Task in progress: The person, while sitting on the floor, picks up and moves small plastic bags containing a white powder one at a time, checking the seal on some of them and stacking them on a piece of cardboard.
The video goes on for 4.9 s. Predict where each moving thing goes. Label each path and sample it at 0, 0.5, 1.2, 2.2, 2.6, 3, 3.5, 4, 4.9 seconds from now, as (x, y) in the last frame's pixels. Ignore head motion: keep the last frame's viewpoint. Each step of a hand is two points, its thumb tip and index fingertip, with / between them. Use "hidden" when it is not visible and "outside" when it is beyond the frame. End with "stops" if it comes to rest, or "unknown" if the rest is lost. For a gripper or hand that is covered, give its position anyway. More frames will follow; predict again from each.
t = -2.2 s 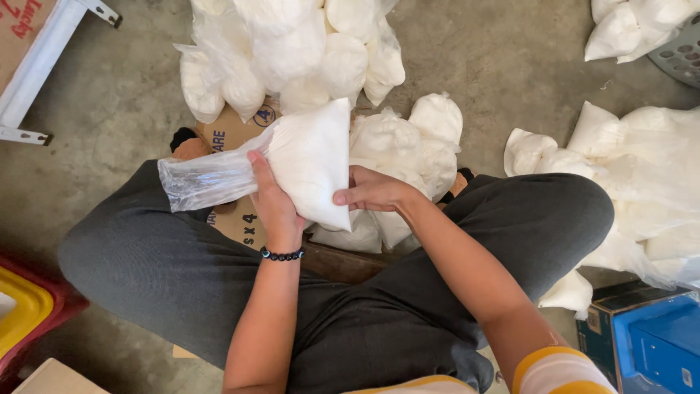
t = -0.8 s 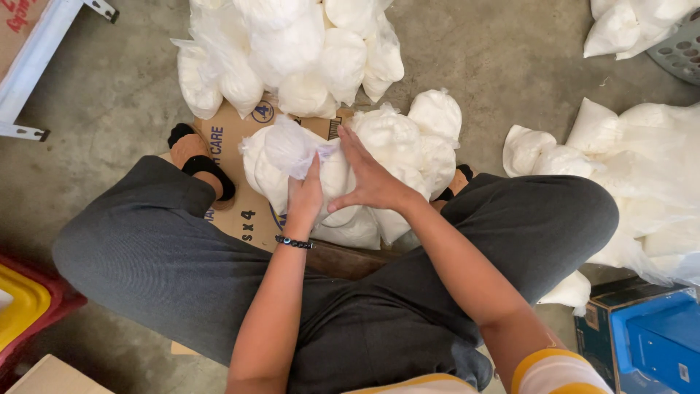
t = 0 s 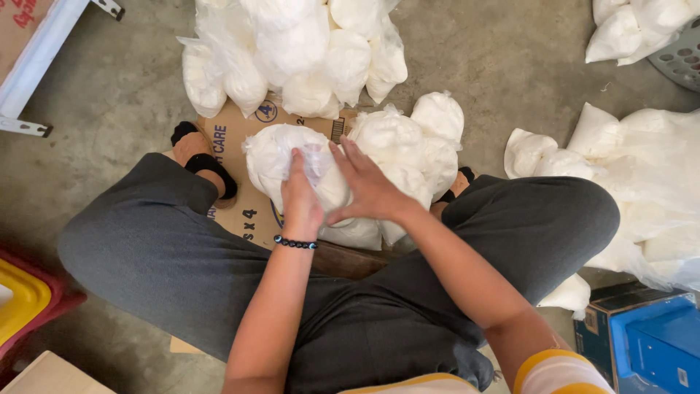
plastic bag of white powder: (326, 182) (327, 187) (345, 177) (350, 180) (345, 177) (350, 177) (351, 178) (343, 179) (342, 183)
left hand: (294, 152)/(310, 148) (377, 177)/(387, 170) (371, 193)/(327, 141) (345, 166)/(324, 142) (365, 180)/(321, 139) (354, 169)/(321, 142) (340, 166)/(321, 145) (327, 162)/(322, 141) (331, 155)/(325, 137)
right hand: (329, 223)/(332, 146) (310, 198)/(321, 155) (363, 150)/(348, 148) (332, 206)/(320, 190) (354, 169)/(345, 162) (318, 229)/(325, 224) (322, 236)/(318, 234) (337, 190)/(329, 170) (347, 198)/(341, 189)

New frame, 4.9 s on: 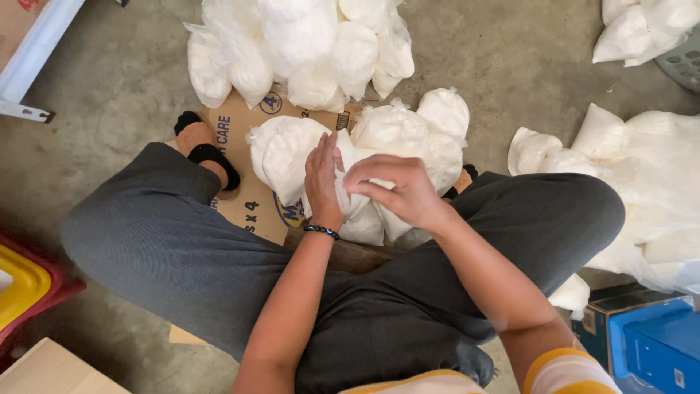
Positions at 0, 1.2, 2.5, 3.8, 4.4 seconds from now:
plastic bag of white powder: (350, 181) (345, 188) (325, 189) (347, 180) (346, 186)
left hand: (339, 152)/(333, 134) (344, 169)/(344, 166) (369, 179)/(372, 162) (341, 156)/(347, 155) (340, 159)/(341, 156)
right hand: (355, 196)/(350, 186) (368, 171)/(377, 184) (333, 185)/(323, 161) (349, 161)/(348, 164) (347, 160)/(350, 160)

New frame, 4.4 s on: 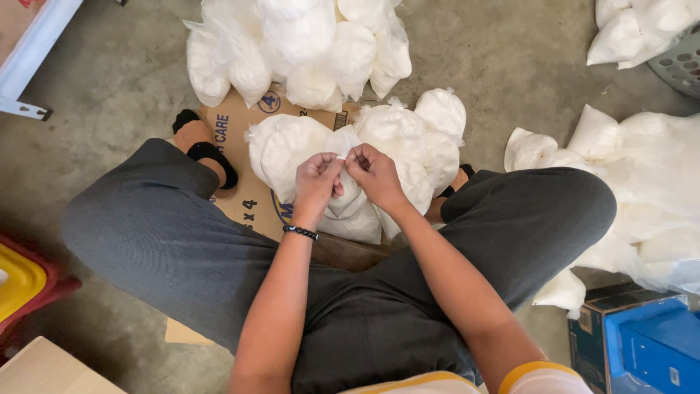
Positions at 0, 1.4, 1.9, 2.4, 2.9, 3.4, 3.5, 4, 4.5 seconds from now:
plastic bag of white powder: (346, 188) (349, 186) (355, 159) (372, 158) (404, 134) (549, 54) (547, 56) (486, 105) (477, 92)
left hand: (341, 161)/(342, 159) (354, 170)/(344, 145) (301, 157)/(317, 148) (347, 168)/(330, 152) (340, 149)/(338, 139) (468, 85)/(439, 51) (484, 71)/(455, 64) (443, 115)/(428, 103) (436, 114)/(433, 94)
right hand: (347, 162)/(350, 162) (337, 171)/(339, 159) (345, 173)/(351, 147) (361, 149)/(367, 131) (394, 122)/(392, 116) (503, 68)/(489, 67) (516, 66)/(495, 75) (471, 124)/(479, 125) (455, 114)/(474, 103)

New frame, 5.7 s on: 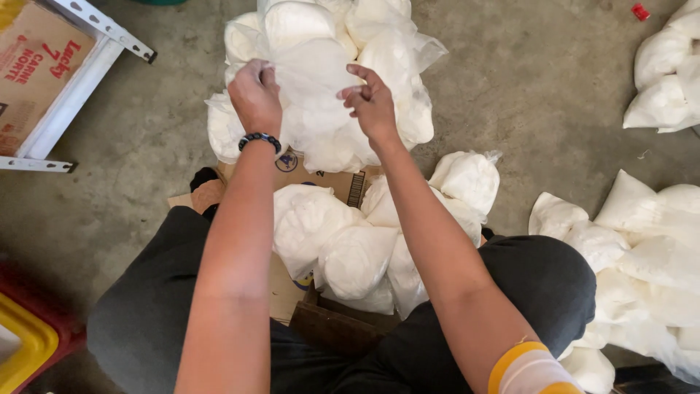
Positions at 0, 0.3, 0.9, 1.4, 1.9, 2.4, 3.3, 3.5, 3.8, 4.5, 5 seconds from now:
plastic bag of white powder: (311, 85) (309, 92) (339, 204) (329, 224) (346, 225) (343, 230) (429, 164) (414, 173) (377, 192) (358, 195) (364, 212)
left hand: (271, 68)/(272, 68) (262, 42)/(262, 41) (301, 172)/(306, 174) (326, 247)/(301, 196) (319, 222)/(322, 215) (351, 221)/(351, 213) (339, 207)/(334, 182) (405, 235)/(380, 177) (352, 248)/(355, 155) (293, 185)/(322, 160) (326, 199)/(329, 168)
right hand: (351, 99)/(353, 71) (362, 81)/(356, 69) (385, 201)/(382, 174) (369, 213)/(374, 205) (363, 242)/(352, 188) (337, 226)/(338, 212) (493, 145)/(506, 119) (470, 163)/(482, 133) (462, 170)/(448, 157) (423, 178)/(415, 171) (395, 194)/(387, 180)

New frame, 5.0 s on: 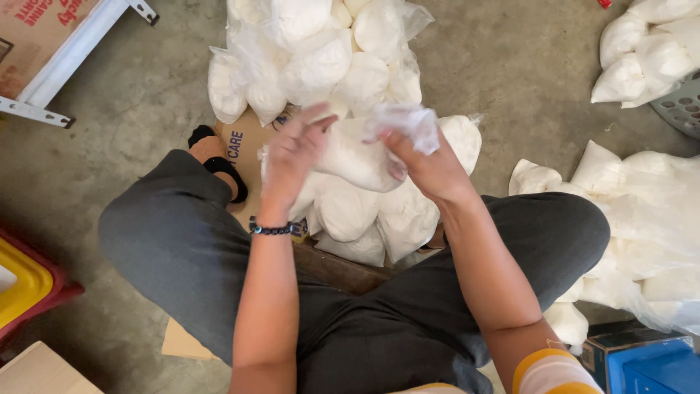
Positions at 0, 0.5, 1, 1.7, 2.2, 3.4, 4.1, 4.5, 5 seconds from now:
plastic bag of white powder: (359, 153) (351, 200) (348, 191) (330, 159) (320, 159) (334, 178) (338, 189) (339, 194) (336, 198)
left hand: (324, 133)/(326, 108) (372, 204)/(353, 177) (341, 166)/(344, 160) (275, 139)/(291, 131) (261, 138)/(285, 132) (325, 152)/(327, 154) (311, 156)/(330, 152) (319, 158)/(335, 151) (335, 198)/(301, 138)
right hand: (391, 125)/(383, 115) (333, 173)/(332, 170) (322, 167)/(330, 144) (339, 181)/(328, 154) (337, 214)/(334, 210) (371, 159)/(371, 118) (341, 224)/(344, 162) (337, 211)/(335, 180) (340, 192)/(333, 177)

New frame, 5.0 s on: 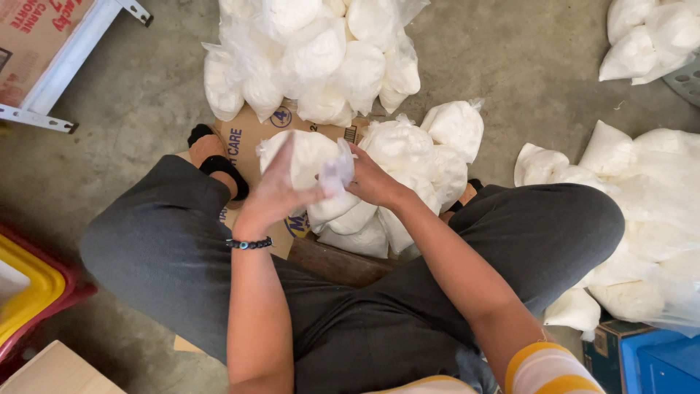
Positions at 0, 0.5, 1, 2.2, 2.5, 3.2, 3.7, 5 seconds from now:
plastic bag of white powder: (331, 192) (338, 198) (346, 192) (356, 185) (356, 185) (355, 187) (342, 189) (329, 199)
left hand: (329, 192)/(291, 132) (355, 201)/(339, 173) (349, 190)/(340, 155) (353, 173)/(348, 144) (348, 167)/(350, 147) (348, 169)/(347, 142) (352, 181)/(349, 169) (364, 191)/(368, 170)
right hand: (335, 185)/(327, 170) (328, 181)/(323, 167) (312, 195)/(306, 181) (273, 240)/(306, 225) (272, 246)/(303, 231) (355, 202)/(339, 162) (371, 176)/(371, 176) (327, 202)/(325, 165)

